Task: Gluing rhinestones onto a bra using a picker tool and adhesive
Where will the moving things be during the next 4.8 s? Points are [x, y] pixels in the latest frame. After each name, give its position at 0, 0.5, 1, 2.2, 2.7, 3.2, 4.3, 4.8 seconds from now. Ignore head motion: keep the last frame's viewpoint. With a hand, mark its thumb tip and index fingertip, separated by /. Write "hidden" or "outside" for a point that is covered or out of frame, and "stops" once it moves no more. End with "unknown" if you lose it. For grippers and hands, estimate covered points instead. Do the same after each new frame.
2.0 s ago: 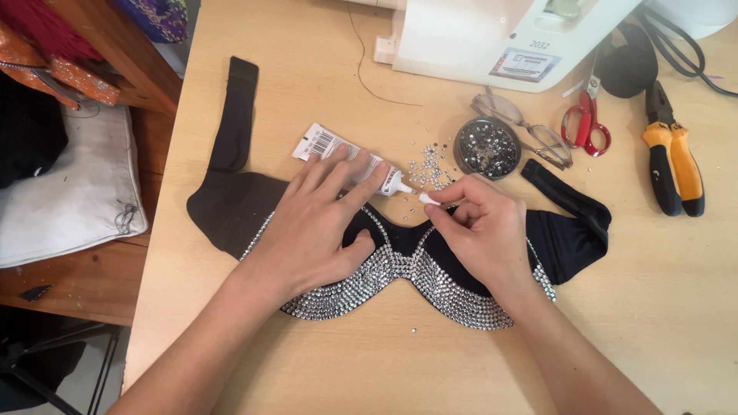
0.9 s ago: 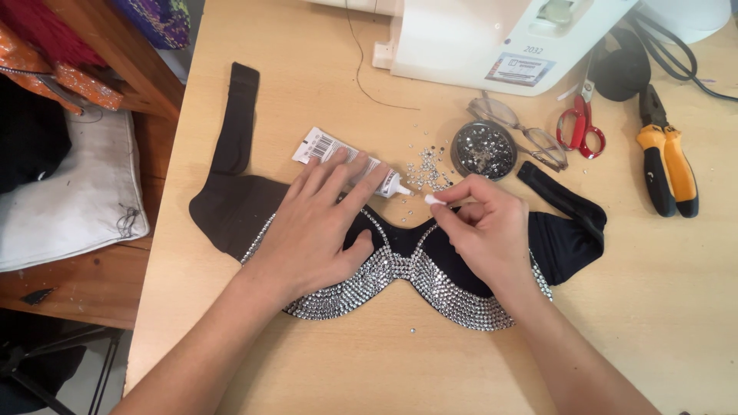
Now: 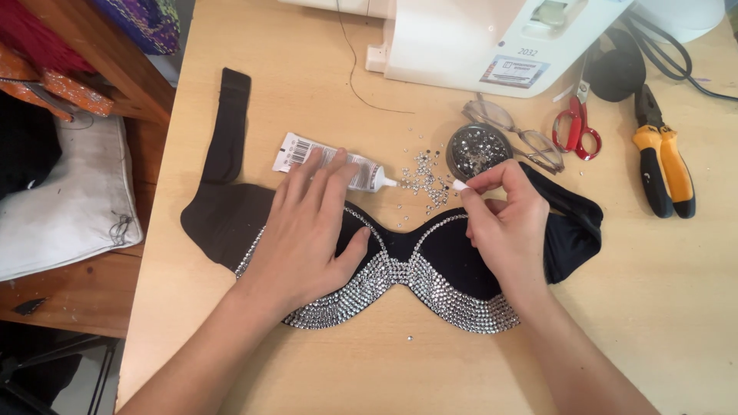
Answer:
small white pin-tipped picker cap: [459, 186] [457, 191] [460, 187] [408, 243] [406, 243] [411, 244] stops
left hand: [364, 230]/[359, 172] [363, 230]/[352, 155] [360, 230]/[356, 156] [337, 246]/[371, 258] [345, 241]/[380, 255] [366, 255]/[392, 250] [365, 260]/[402, 253] [365, 258]/[402, 249]
right hand: [466, 189]/[474, 195] [464, 194]/[471, 204] [468, 191]/[476, 198] [408, 235]/[409, 239] [408, 235]/[408, 239] [409, 229]/[415, 241] [411, 223]/[423, 238] [407, 221]/[429, 238]

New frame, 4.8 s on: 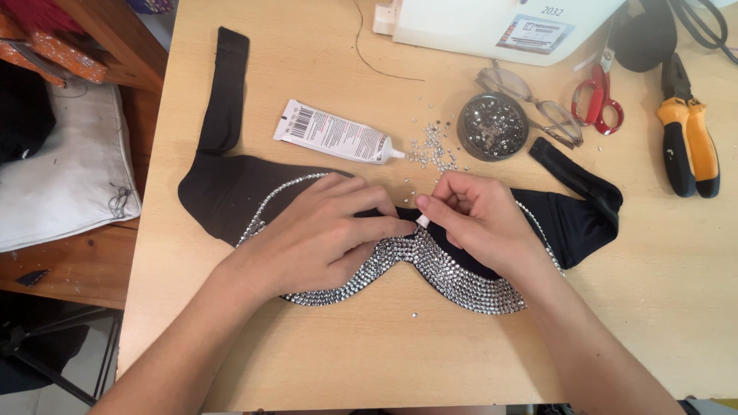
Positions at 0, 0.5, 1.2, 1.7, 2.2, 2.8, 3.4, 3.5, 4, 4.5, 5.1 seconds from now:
small white pin-tipped picker cap: [422, 220] [421, 220] [416, 227] [413, 226] [424, 210] [439, 189] [430, 191] [424, 200] [413, 217] stops
left hand: [373, 237]/[412, 229] [374, 232]/[398, 227] [373, 234]/[386, 237] [373, 237]/[397, 239] [388, 256]/[406, 247] [392, 260]/[411, 244] [388, 251]/[398, 235] [377, 243]/[384, 233] [369, 245]/[364, 223] stops
right hand: [417, 200]/[440, 218] [417, 204]/[432, 216] [411, 218]/[420, 225] [415, 220]/[419, 219] [412, 221]/[425, 225] [447, 194]/[459, 188] [432, 203]/[434, 185] [428, 211]/[433, 193] [410, 233]/[421, 215] [412, 229]/[431, 214] [412, 237]/[433, 216]

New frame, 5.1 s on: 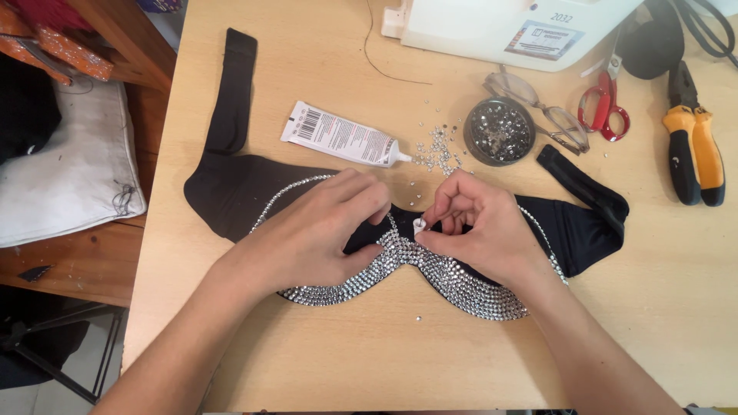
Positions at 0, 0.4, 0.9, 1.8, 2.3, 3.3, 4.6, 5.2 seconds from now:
small white pin-tipped picker cap: [420, 225] [428, 215] [455, 176] [432, 182] [435, 182] [432, 180] [448, 174] [446, 183]
left hand: [376, 245]/[368, 227] [381, 237]/[373, 221] [381, 224]/[371, 139] [384, 230]/[380, 148] [382, 232]/[380, 150] [381, 230]/[395, 155] [380, 233]/[386, 161] [384, 231]/[385, 156]
right hand: [417, 240]/[439, 219] [422, 230]/[442, 212] [460, 181]/[456, 175] [436, 188]/[447, 188] [438, 189]/[450, 191] [438, 186]/[442, 186] [454, 180]/[463, 180] [446, 188]/[457, 187]

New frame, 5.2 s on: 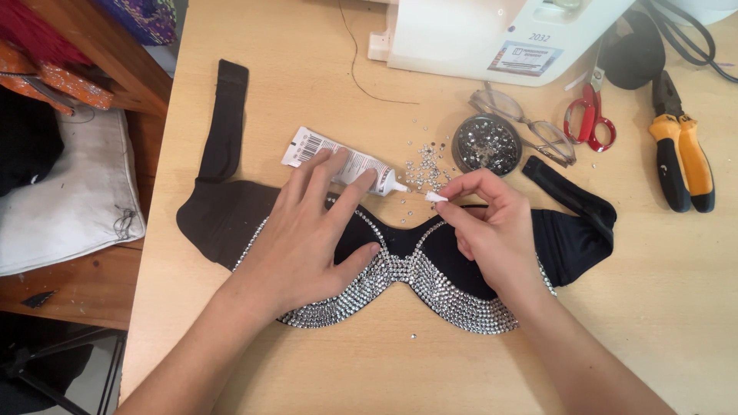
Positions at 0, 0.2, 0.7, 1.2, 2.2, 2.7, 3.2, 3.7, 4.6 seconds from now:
white glue tube: [343, 161] [343, 161] [342, 160] [342, 160] [343, 160] [342, 161] [343, 157] [343, 150] [334, 128]
small white pin-tipped picker cap: [435, 197] [435, 197] [435, 188] [427, 193] [426, 193] [428, 191] [452, 177] [451, 172] [434, 151]
left hand: [375, 247]/[373, 174] [376, 248]/[372, 173] [378, 248]/[372, 171] [376, 248]/[371, 173] [364, 241]/[370, 175] [364, 241]/[376, 176] [367, 240]/[365, 171] [380, 234]/[363, 151] [387, 211]/[353, 125]
right hand: [436, 202]/[446, 201] [436, 202]/[449, 202] [447, 190]/[447, 191] [435, 196]/[441, 198] [432, 197]/[440, 198] [436, 194]/[440, 196] [457, 182]/[469, 191] [458, 176]/[467, 189] [445, 159]/[443, 163]

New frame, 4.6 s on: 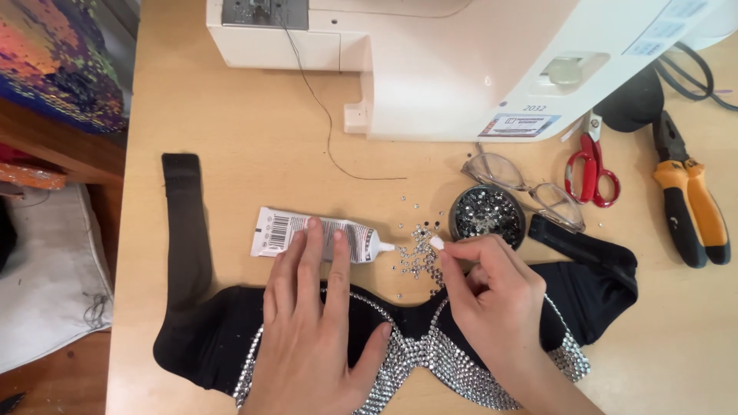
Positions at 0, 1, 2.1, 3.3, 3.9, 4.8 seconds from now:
white glue tube: [318, 237] [321, 246] [319, 253] stops
small white pin-tipped picker cap: [436, 242] [454, 252] [425, 335] [418, 347] stops
tiny silver rhinestone: hidden [439, 245] [413, 348] [411, 360] [410, 360] hidden
left hand: [388, 323]/[341, 233] [390, 339]/[345, 247] [382, 376]/[366, 356] [369, 367]/[370, 386] [356, 365]/[384, 382] [375, 401]/[411, 387]
right hand: [449, 250]/[448, 257] [466, 258]/[470, 257] [433, 322]/[436, 334] [419, 336]/[423, 343] [418, 336]/[420, 344] [410, 339]/[441, 351]

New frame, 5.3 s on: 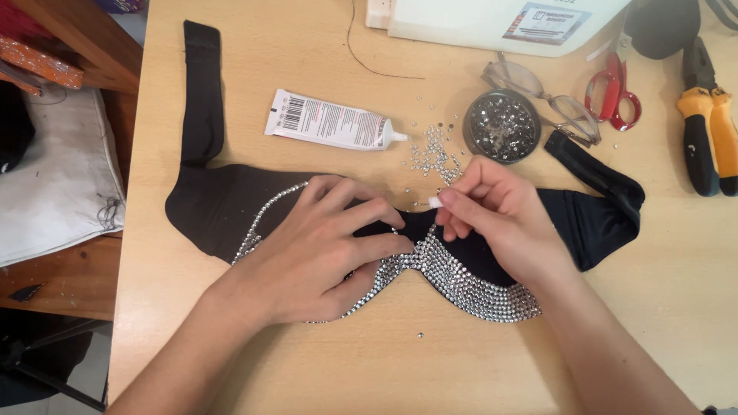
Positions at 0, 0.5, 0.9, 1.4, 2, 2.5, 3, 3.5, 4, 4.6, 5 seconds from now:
white glue tube: [331, 122] [331, 122] [331, 122] [331, 122] [331, 122] [331, 122] [331, 122] [331, 122] [332, 122] [338, 141] [338, 141]
small white pin-tipped picker cap: [435, 202] [420, 225] [412, 226] [422, 215] [443, 172] [443, 175] [440, 177] [454, 164] [445, 184] [420, 196] [419, 196]
left hand: [372, 264]/[410, 251] [374, 262]/[410, 251] [375, 265]/[415, 252] [348, 252]/[363, 236] [381, 263]/[397, 252] [379, 251]/[382, 240] [377, 256]/[386, 244] [380, 230]/[382, 219] [366, 215]/[349, 120] [365, 225]/[365, 149] [360, 225]/[363, 151]
right hand: [442, 196]/[460, 204] [427, 228]/[440, 217] [419, 231]/[434, 214] [432, 218]/[445, 202] [452, 179]/[469, 168] [449, 181]/[467, 168] [448, 184]/[464, 170] [459, 176]/[470, 166] [448, 188]/[464, 193] [425, 205]/[438, 209] [425, 206]/[437, 208]

